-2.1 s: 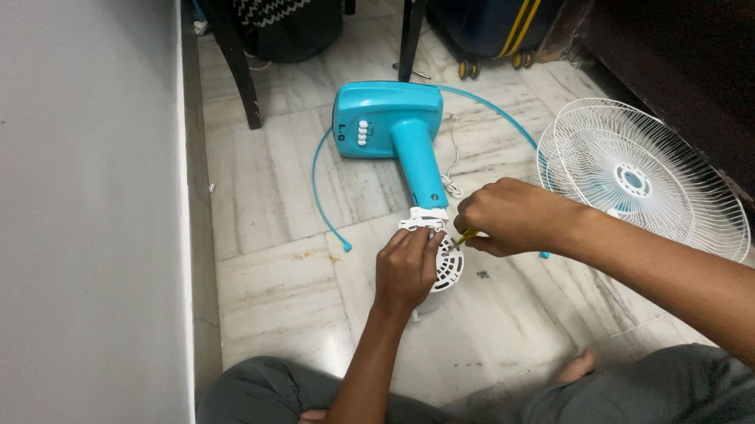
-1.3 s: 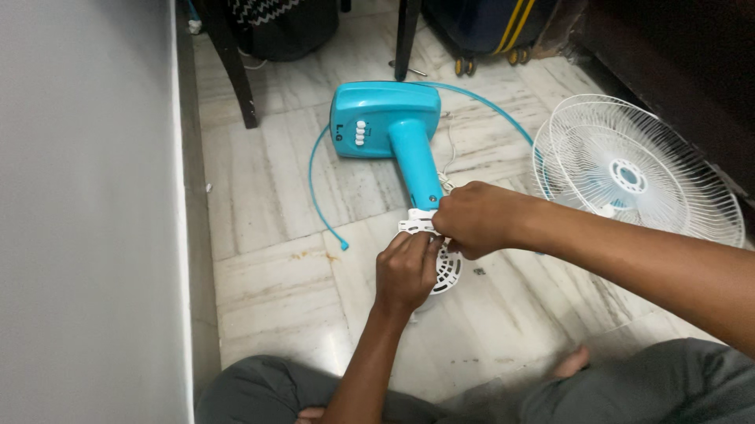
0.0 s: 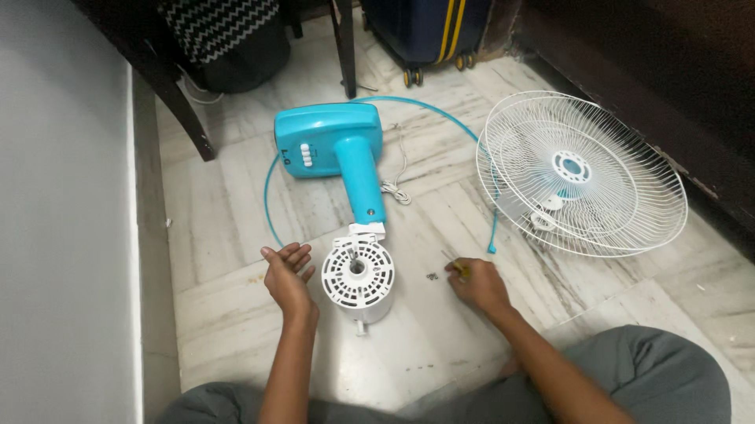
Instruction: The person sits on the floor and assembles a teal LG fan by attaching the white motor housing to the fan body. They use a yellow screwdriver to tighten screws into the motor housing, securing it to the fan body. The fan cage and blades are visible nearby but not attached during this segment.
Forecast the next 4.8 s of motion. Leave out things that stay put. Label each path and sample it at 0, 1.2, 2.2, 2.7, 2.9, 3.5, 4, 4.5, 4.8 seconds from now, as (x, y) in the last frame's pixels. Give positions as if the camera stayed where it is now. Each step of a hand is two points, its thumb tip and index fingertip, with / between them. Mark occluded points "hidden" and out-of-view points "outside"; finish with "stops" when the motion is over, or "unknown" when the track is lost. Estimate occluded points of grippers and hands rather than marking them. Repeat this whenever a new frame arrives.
teal fan body with white motor housing: (361, 186) (361, 186) (349, 186) stops
yellow screwdriver: (460, 269) (435, 280) (405, 293) (408, 298) (407, 299) (403, 308) (399, 308) (397, 312) (392, 311)
small metal screw: (435, 277) (421, 276) (374, 290) (379, 297) (377, 298) (393, 287) (387, 290) stops
left hand: (265, 251)/(299, 247) (312, 246)/(318, 243) (367, 260)/(375, 260) (368, 262)/(375, 262) (365, 261)/(373, 259) (367, 256)/(373, 265) (368, 254)/(372, 256) stops
right hand: (453, 277)/(450, 269) (424, 281)/(421, 272) (378, 292)/(374, 286) (384, 297)/(380, 287) (383, 298)/(379, 288) (393, 289)/(394, 281) (389, 292)/(390, 283) (387, 292)/(389, 283) (381, 290)/(384, 283)

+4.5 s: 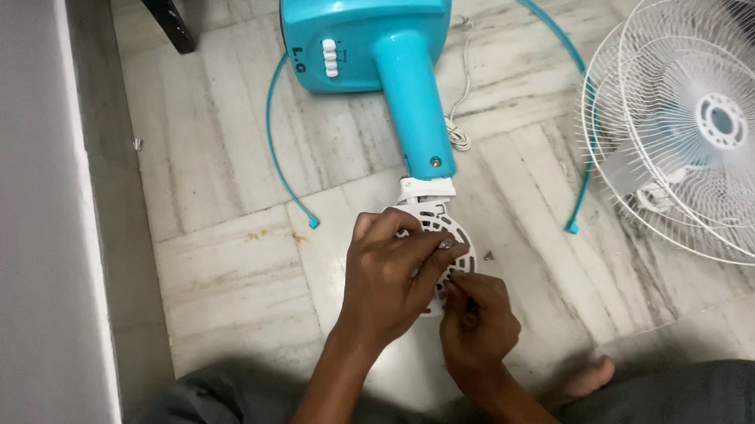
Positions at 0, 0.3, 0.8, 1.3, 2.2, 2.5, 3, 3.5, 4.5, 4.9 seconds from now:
yellow screwdriver: (471, 316) (466, 318) (488, 288) (488, 291) (487, 290) (480, 290) (472, 291) (480, 286) (474, 284) (483, 267)
small metal screw: (449, 278) (447, 278) (444, 271) (435, 283) (440, 288) (432, 289) (436, 288) (439, 288) (438, 293) hidden
left hand: (456, 249)/(459, 244) (455, 244)/(456, 243) (444, 244)/(443, 234) (454, 248)/(451, 239) (453, 245)/(448, 236) stops
right hand: (454, 282)/(463, 274) (447, 280)/(458, 276) (449, 273)/(453, 265) (444, 287)/(440, 271) (450, 289)/(442, 272) (452, 289)/(442, 272) (444, 289)/(435, 269) (445, 291)/(445, 268) (495, 301)/(479, 279) (506, 295)/(461, 269)

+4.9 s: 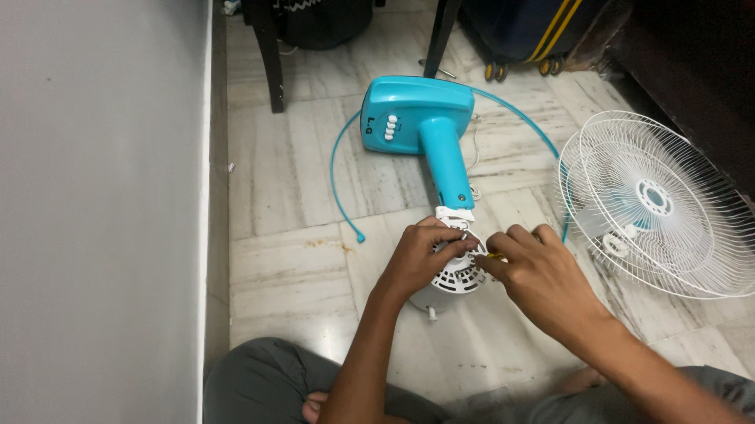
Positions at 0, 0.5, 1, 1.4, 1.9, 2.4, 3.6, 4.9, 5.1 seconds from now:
yellow screwdriver: (492, 257) (471, 245) hidden hidden hidden hidden hidden (463, 246) hidden
left hand: (470, 246)/(470, 237) (458, 237)/(459, 230) (457, 241)/(461, 231) (455, 242)/(460, 228) (466, 237)/(462, 233) (456, 238)/(461, 225) (452, 244)/(460, 228) (447, 309)/(456, 223) (449, 305)/(455, 223)
right hand: (506, 275)/(478, 258) (495, 266)/(469, 250) (490, 262)/(477, 256) (491, 264)/(499, 262) (497, 264)/(492, 255) (491, 253)/(483, 246) (486, 250)/(498, 247) (491, 257)/(501, 248) (483, 259)/(470, 249)

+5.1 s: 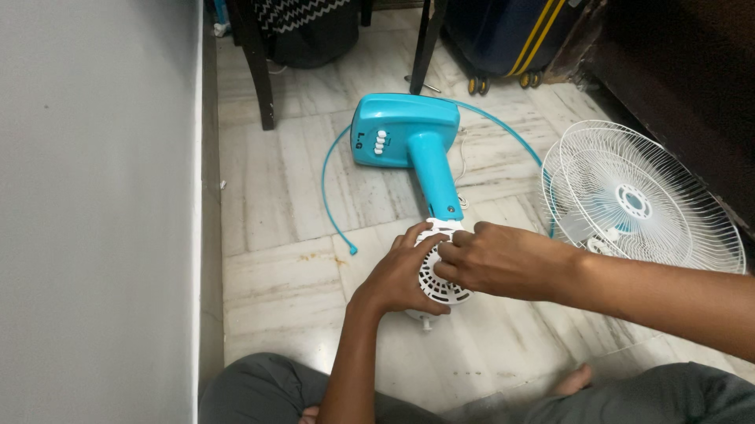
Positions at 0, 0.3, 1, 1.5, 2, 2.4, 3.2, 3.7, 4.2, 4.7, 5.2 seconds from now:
yellow screwdriver: hidden hidden hidden (468, 274) (468, 273) (471, 273) (479, 277) (477, 277) (475, 277) (474, 277) (505, 276)
left hand: (442, 317)/(445, 236) (442, 318)/(446, 239) (440, 323)/(442, 239) (445, 321)/(450, 241) (454, 316)/(436, 224) (458, 312)/(439, 227) (461, 314)/(440, 231) (460, 311)/(437, 229) (460, 316)/(435, 225) (459, 315)/(433, 226) (458, 322)/(433, 217)
right hand: (472, 271)/(460, 261) (476, 268)/(474, 258) (474, 271)/(466, 261) (489, 276)/(484, 270) (495, 272)/(502, 262) (500, 275)/(498, 265) (476, 282)/(494, 286) (491, 279)/(496, 271) (500, 283)/(500, 288) (474, 283)/(485, 280) (501, 287)/(507, 276)

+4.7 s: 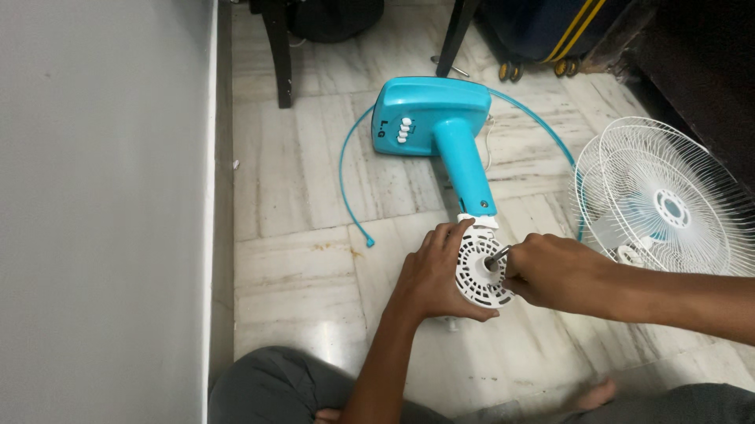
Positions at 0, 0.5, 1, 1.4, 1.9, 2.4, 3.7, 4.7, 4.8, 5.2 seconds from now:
teal fan body with white motor housing: (464, 172) (468, 172) (476, 172) (476, 172) (476, 172) (476, 172) (476, 172) (454, 173) (442, 173) (434, 177)
yellow screwdriver: (510, 279) (541, 280) (546, 285) (532, 282) (533, 279) (533, 282) (531, 287) (525, 287) (538, 292) (539, 288)
small metal screw: hidden hidden (516, 289) (518, 290) (516, 287) (515, 279) (475, 234) hidden hidden hidden
left hand: (489, 318)/(466, 221) (489, 327)/(467, 212) (442, 226)/(447, 219) (402, 204)/(430, 215) (412, 207)/(432, 220) (416, 210)/(433, 224) (473, 238)/(472, 231) (428, 227)/(441, 234) (423, 240)/(439, 246) (429, 242)/(441, 250)
right hand: (509, 286)/(521, 284) (537, 291)/(542, 280) (535, 288)/(536, 281) (523, 293)/(524, 281) (525, 290)/(522, 283) (520, 286)/(518, 278) (500, 267)/(501, 253) (479, 308)/(510, 244) (489, 314)/(521, 240) (485, 316)/(530, 243)

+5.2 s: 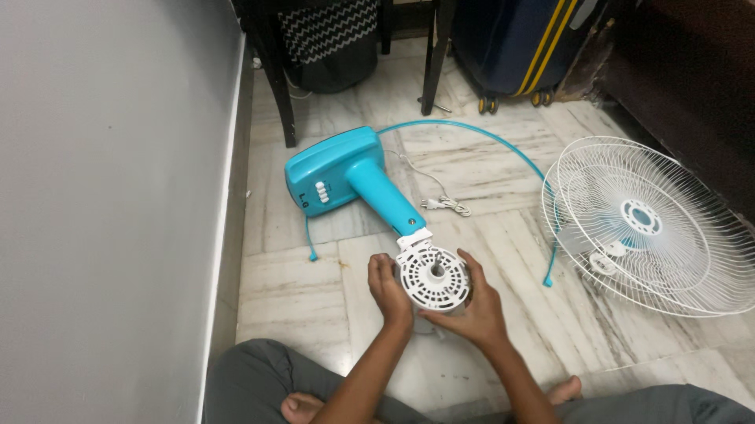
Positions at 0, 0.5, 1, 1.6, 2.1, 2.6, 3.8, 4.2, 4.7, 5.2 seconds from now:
teal fan body with white motor housing: (385, 200) (382, 204) (394, 203) (400, 199) (399, 200) (399, 200) (398, 202) (402, 200) stops
yellow screwdriver: (471, 290) (503, 271) (507, 264) (504, 280) (496, 282) (485, 284) (492, 283) stops
left hand: (381, 255)/(394, 262) (425, 249)/(429, 256) (456, 271)/(457, 261) (437, 248)/(436, 245) (449, 248)/(445, 250) (448, 257)/(445, 250) (451, 245)/(443, 243) (456, 268)/(458, 260) (455, 282)/(464, 274) (457, 282)/(464, 277)
right hand: (424, 315)/(463, 252) (466, 307)/(485, 224) (493, 262)/(487, 233) (467, 307)/(472, 247) (462, 283)/(467, 258) (462, 264)/(466, 257) stops

